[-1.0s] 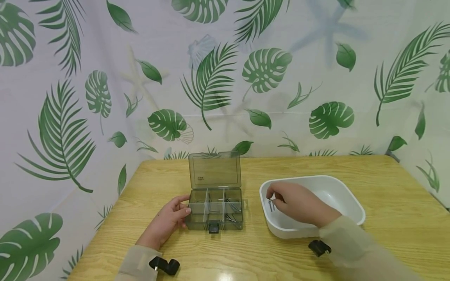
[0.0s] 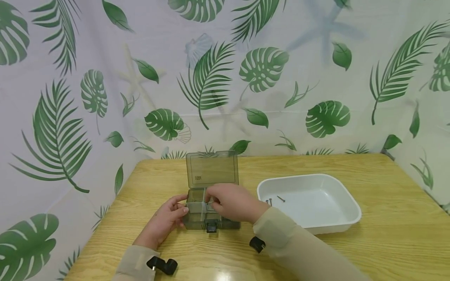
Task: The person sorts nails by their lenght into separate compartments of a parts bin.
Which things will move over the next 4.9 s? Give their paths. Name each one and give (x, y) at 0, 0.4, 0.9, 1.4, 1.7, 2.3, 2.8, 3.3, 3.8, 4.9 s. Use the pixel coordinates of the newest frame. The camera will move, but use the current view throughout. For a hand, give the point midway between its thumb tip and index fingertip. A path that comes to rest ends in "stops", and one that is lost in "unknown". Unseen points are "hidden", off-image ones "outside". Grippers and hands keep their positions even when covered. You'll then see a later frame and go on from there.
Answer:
thin metal nail: (209, 204) (198, 204) (196, 220) stops
thin metal nail: (271, 202) (271, 202) (271, 202) (271, 202) (271, 202) (271, 202) (271, 202) (275, 206) (281, 212) (272, 200)
right hand: (217, 198) (206, 198) (205, 197) (226, 194) (245, 190) (271, 191) (274, 197) (279, 205) (284, 207) (277, 195)

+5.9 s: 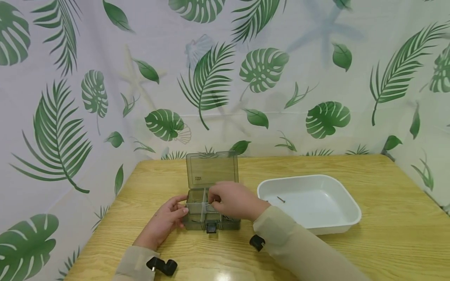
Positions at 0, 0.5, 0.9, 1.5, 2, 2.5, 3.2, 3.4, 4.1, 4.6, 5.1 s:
thin metal nail: (210, 204) (198, 203) (196, 215) stops
thin metal nail: (281, 199) (281, 199) (281, 199) (281, 199) (281, 199) (281, 199) (283, 206) (285, 211) (285, 211) (269, 198) (236, 195)
right hand: (220, 198) (205, 200) (211, 198) (233, 193) (258, 192) (278, 194) (285, 205) (288, 206) (290, 205) (272, 193) (242, 190)

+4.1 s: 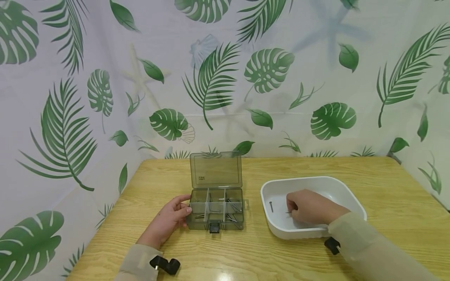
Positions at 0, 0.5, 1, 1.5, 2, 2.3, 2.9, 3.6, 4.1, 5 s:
thin metal nail: (289, 212) (273, 199) (240, 195) (211, 196) (200, 192) (198, 200) stops
thin metal nail: (271, 207) (271, 207) (271, 207) (271, 207) (271, 207) (271, 207) (271, 207) (271, 207) (271, 207) (276, 217)
right hand: (294, 206) (276, 194) (245, 191) (220, 190) (209, 188) (210, 189) (228, 189) (260, 190) (274, 197) (281, 210)

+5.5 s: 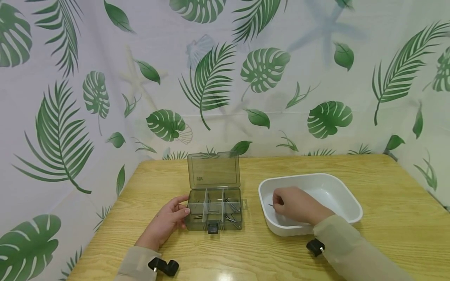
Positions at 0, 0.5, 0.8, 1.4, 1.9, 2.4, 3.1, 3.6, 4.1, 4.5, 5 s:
gray translucent parts bin with hinged lid: (214, 198) (214, 198) (214, 198) (214, 198) (214, 198) (214, 198) (214, 198) (214, 198) (213, 200) (213, 208) (213, 211)
thin metal nail: (272, 205) (257, 191) (235, 195) (212, 205) (214, 217) (214, 217) (214, 217) (214, 217) (214, 217) hidden hidden
left hand: (199, 197) (199, 197) (199, 197) (199, 197) (199, 197) (199, 180) (201, 165) (202, 166) (196, 170) (209, 193) (220, 209)
right hand: (279, 200) (260, 186) (240, 190) (218, 199) (226, 195) (240, 176) (242, 163) (242, 162) (242, 170) (232, 199) (226, 209)

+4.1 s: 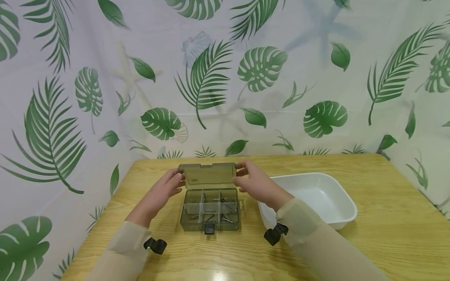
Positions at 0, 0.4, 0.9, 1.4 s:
gray translucent parts bin with hinged lid: (210, 200) (210, 208) stops
left hand: (193, 170) (205, 193) (216, 209) (219, 205)
right hand: (239, 170) (229, 198) (222, 209) (221, 206)

